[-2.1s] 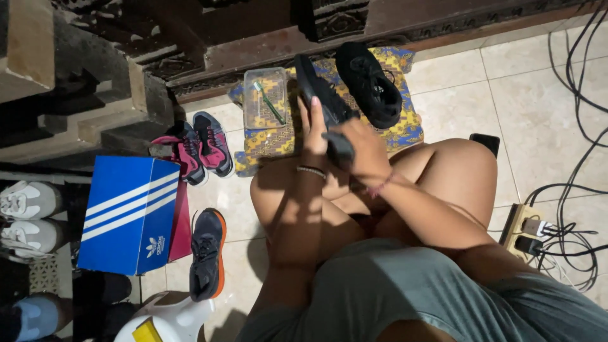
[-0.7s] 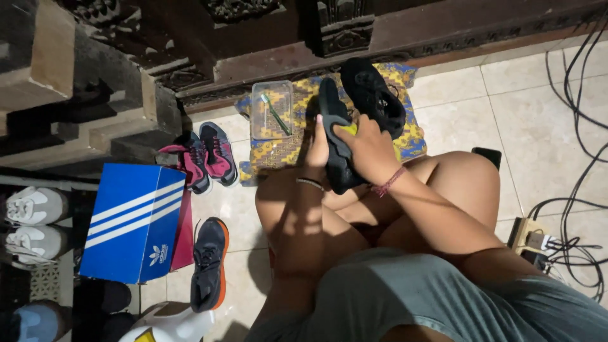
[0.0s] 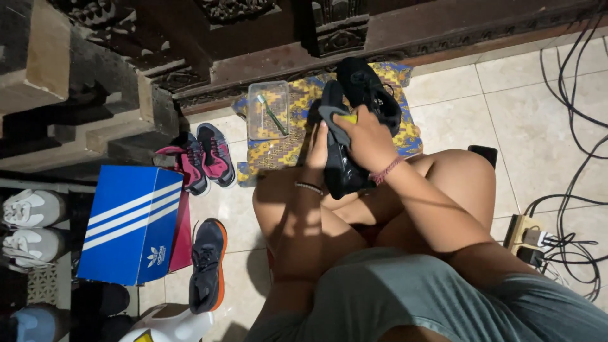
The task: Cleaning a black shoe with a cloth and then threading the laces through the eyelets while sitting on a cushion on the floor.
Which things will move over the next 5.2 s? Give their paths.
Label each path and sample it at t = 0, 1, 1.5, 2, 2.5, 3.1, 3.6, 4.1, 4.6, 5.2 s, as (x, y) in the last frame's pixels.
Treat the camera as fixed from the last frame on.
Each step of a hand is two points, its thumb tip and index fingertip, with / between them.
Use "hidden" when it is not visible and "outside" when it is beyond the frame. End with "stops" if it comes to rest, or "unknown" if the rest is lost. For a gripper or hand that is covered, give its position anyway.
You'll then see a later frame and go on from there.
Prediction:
black sneaker: (339, 144) (342, 135) (332, 125) (352, 144) (338, 137) (307, 110) (310, 107) (309, 104) (313, 109) (330, 122)
grey and yellow cloth: (339, 122) (336, 101) (346, 148) (355, 93) (351, 108) (353, 124) (348, 143) (343, 133) (342, 137) (361, 105)
left hand: (329, 117)/(324, 114) (326, 102)/(329, 107) (313, 104)/(313, 107) (339, 121)/(337, 117) (334, 103)/(329, 111) (328, 103)/(281, 115) (308, 100)/(287, 104) (321, 100)/(294, 116) (313, 101)/(320, 104) (322, 110)/(332, 118)
right hand: (351, 134)/(333, 119) (353, 112)/(332, 103) (349, 162)/(343, 148) (366, 103)/(347, 91) (362, 129)/(343, 105) (359, 151)/(352, 117) (363, 162)/(346, 132) (359, 157)/(341, 130) (355, 159)/(344, 128) (366, 137)/(362, 105)

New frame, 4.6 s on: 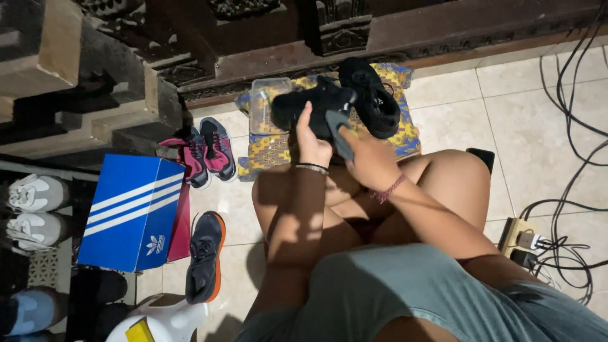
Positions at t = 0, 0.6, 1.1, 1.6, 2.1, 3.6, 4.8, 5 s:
black sneaker: (313, 106) (328, 119) (321, 114) (330, 118) (331, 119) (332, 106) (331, 101) (329, 98)
grey and yellow cloth: (340, 134) (359, 104) (340, 117) (355, 99) (346, 103) (345, 116) (354, 120) (350, 130)
left hand: (313, 99)/(321, 102) (321, 107)/(331, 115) (310, 102)/(323, 103) (316, 106)/(324, 115) (336, 104)/(328, 95) (295, 105)/(303, 113) (329, 134)/(318, 132) (338, 139)/(324, 133)
right hand: (352, 156)/(343, 125) (363, 135)/(360, 104) (350, 139)/(341, 111) (343, 108)/(345, 100) (340, 109)/(340, 106) (353, 134)/(341, 117) (357, 102)/(357, 94) (339, 117)/(348, 101)

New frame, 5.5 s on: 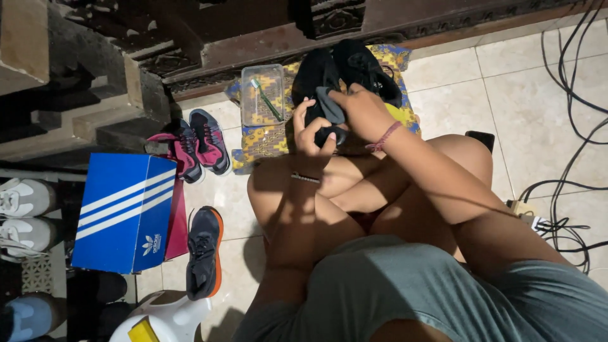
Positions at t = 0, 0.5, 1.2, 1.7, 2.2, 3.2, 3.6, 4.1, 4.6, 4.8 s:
black sneaker: (318, 93) (323, 100) (331, 115) (327, 118) (316, 93) (315, 89) (316, 84) (328, 95) stops
grey and yellow cloth: (336, 105) (344, 103) (356, 112) (348, 88) (367, 162) (357, 120) (384, 165) (382, 116) (373, 159) (366, 161)
left hand: (335, 134)/(328, 130) (322, 127)/(321, 130) (328, 102)/(331, 95) (311, 93)/(311, 103) (312, 89)/(314, 97) (321, 111)/(297, 97) (317, 112)/(297, 96) (325, 103)/(307, 94) (312, 121)/(301, 105) (322, 117)/(310, 100)
right hand: (340, 128)/(329, 95) (339, 110)/(335, 86) (338, 93)/(336, 71) (355, 94)/(346, 92) (342, 147)/(332, 131) (356, 150)/(348, 131) (363, 159)/(357, 153) (357, 123)/(357, 123) (354, 141)/(347, 136) (350, 149)/(340, 143)

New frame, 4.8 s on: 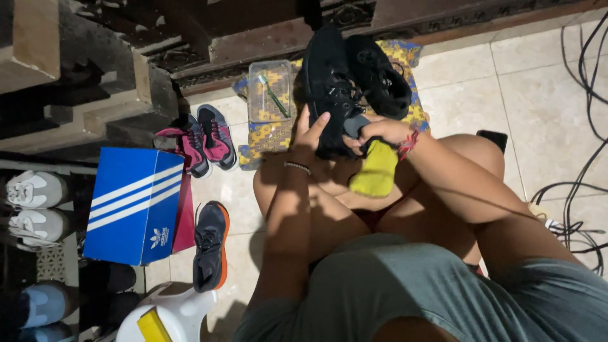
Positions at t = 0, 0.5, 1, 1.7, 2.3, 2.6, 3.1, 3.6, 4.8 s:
black sneaker: (333, 92) (341, 99) (331, 104) (333, 101) (336, 105) (338, 84) (341, 100) (336, 108) (336, 99)
grey and yellow cloth: (373, 160) (386, 167) (403, 126) (369, 128) (348, 95) (369, 93) (377, 103) (349, 99) (339, 96)
left hand: (330, 113)/(318, 97) (335, 110)/(321, 100) (336, 109)/(323, 104) (337, 117)/(313, 96) (342, 129)/(334, 117) (348, 126)/(323, 97) (318, 117)/(319, 99) (329, 90)/(318, 84) (332, 101)/(319, 80)
right hand: (357, 147)/(347, 140) (362, 174)/(355, 167) (359, 128)/(365, 131) (369, 119)/(355, 96) (361, 112)/(350, 84) (356, 71)/(361, 49) (364, 73)/(368, 59) (362, 117)/(349, 92) (345, 121)/(339, 94)

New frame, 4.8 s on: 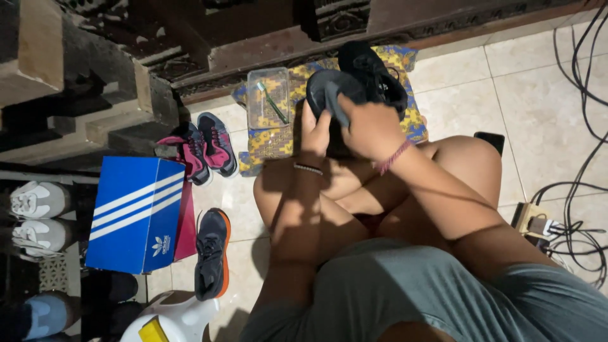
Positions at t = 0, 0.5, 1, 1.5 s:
black sneaker: (334, 106) (334, 105) (339, 106) (334, 123)
left hand: (331, 109)/(317, 89) (327, 108)/(316, 96) (317, 99)/(317, 89) (322, 95)/(317, 88)
right hand: (344, 128)/(337, 102) (336, 131)/(332, 103) (336, 127)/(328, 103) (346, 113)/(343, 83)

